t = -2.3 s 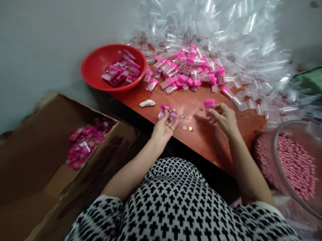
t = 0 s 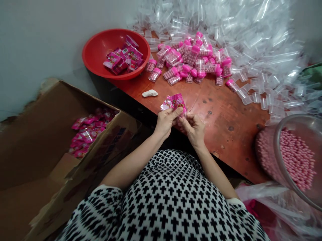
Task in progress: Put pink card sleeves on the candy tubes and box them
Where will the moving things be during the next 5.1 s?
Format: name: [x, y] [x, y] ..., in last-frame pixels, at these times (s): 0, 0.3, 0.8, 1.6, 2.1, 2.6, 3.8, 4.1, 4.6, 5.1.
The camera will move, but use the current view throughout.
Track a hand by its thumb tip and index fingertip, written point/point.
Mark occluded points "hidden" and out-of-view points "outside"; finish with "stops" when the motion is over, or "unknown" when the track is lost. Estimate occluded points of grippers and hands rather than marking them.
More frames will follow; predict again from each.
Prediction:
pink-capped candy tube: [182, 116] [182, 116] [176, 116] hidden hidden hidden hidden hidden hidden hidden
pink printed sleeve: [178, 102] [181, 105] [173, 108] hidden hidden hidden hidden hidden hidden hidden
pink-capped candy tube: [232, 85] [232, 85] [232, 85] [232, 85] [232, 85] [233, 84] [182, 116] [183, 115] stops
pink printed sleeve: hidden hidden hidden [170, 104] [180, 105] [173, 109] [177, 99] [180, 99] [181, 101] [181, 107]
left hand: [184, 108]/[182, 114] [186, 114]/[182, 121] [178, 117]/[176, 122] [169, 105]/[171, 104] [183, 108]/[182, 110] [177, 106]/[174, 109] [182, 105]/[180, 108] [185, 107]/[182, 113] [187, 110]/[184, 116] [188, 115]/[183, 122]
right hand: [181, 119]/[184, 119] [185, 117]/[186, 120] [178, 119]/[183, 118] [182, 111]/[183, 114] [180, 107]/[183, 101] [233, 87]/[233, 88] [183, 120]/[182, 118] [184, 118]/[182, 119] [186, 116]/[184, 119] [187, 116]/[188, 119]

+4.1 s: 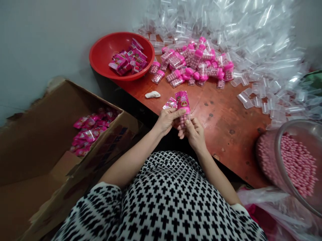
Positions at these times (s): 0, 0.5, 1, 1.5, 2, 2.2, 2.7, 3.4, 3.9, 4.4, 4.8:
pink-capped candy tube: [185, 116] [184, 114] [184, 115] [153, 110] hidden hidden hidden hidden hidden hidden hidden
pink printed sleeve: [183, 101] [183, 103] [183, 109] [149, 107] hidden hidden hidden hidden hidden hidden hidden
pink-capped candy tube: hidden hidden hidden hidden hidden hidden hidden hidden [225, 78] [180, 117] [181, 116]
pink printed sleeve: hidden hidden hidden [170, 106] [173, 105] [172, 106] [177, 105] [163, 108] [163, 102] [173, 102] [177, 101]
left hand: [187, 109]/[184, 115] [189, 112]/[186, 118] [190, 117]/[184, 124] [158, 115]/[158, 119] [173, 109]/[173, 103] [171, 106]/[174, 104] [176, 107]/[173, 101] [161, 110]/[162, 110] [162, 101]/[164, 102] [172, 99]/[174, 108] [184, 108]/[179, 109]
right hand: [186, 120]/[184, 121] [188, 118]/[186, 121] [189, 118]/[189, 121] [172, 121]/[175, 119] [180, 117]/[182, 121] [181, 114]/[182, 118] [179, 103]/[183, 99] [204, 77]/[206, 74] [217, 84]/[220, 85] [176, 119]/[179, 119] [177, 120]/[181, 119]

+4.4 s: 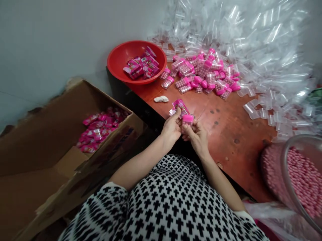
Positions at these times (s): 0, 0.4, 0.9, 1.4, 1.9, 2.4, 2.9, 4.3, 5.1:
pink-capped candy tube: [187, 123] [188, 121] [187, 119] [187, 118] [186, 122] [187, 125] [186, 127] [106, 98] hidden
pink printed sleeve: [181, 108] [186, 107] [185, 107] [185, 108] [186, 112] [186, 113] [186, 115] [101, 97] hidden
pink printed sleeve: hidden hidden hidden hidden hidden hidden hidden [181, 112] [187, 111]
left hand: [181, 105]/[182, 113] [192, 115]/[187, 115] [194, 116]/[189, 120] [193, 117]/[188, 120] [192, 122]/[187, 128] [193, 121]/[188, 126] [192, 124]/[188, 129] [106, 103]/[128, 101] [187, 118]/[188, 111]
right hand: [184, 125]/[186, 125] [185, 125]/[188, 125] [185, 125]/[187, 125] [185, 125]/[187, 125] [187, 126]/[186, 128] [187, 127]/[189, 128] [187, 129]/[188, 130] [178, 123]/[179, 125] [190, 112]/[194, 109]

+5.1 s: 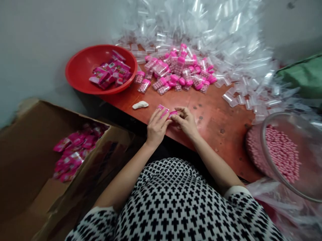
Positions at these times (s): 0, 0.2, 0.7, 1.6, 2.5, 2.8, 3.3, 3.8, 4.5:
pink-capped candy tube: hidden hidden [205, 77] [196, 108] [175, 127] [174, 127] [177, 125] [178, 125] [172, 127]
pink printed sleeve: [169, 114] [172, 117] [171, 120] [164, 122] [165, 120] [166, 118] [171, 114] [172, 115] [165, 116]
left hand: [170, 120]/[170, 113] [170, 116]/[170, 116] [171, 120]/[169, 122] [162, 117]/[161, 120] [162, 114]/[163, 117] [167, 114]/[167, 118] [177, 117]/[174, 122] [181, 121]/[179, 122] [175, 124]/[174, 127]
right hand: [172, 114]/[176, 109] [172, 115]/[175, 108] [200, 80]/[199, 75] [201, 110]/[195, 104] [174, 130]/[175, 134] [172, 130]/[174, 134] [173, 129]/[176, 134] [174, 128]/[176, 131] [178, 131]/[177, 129]

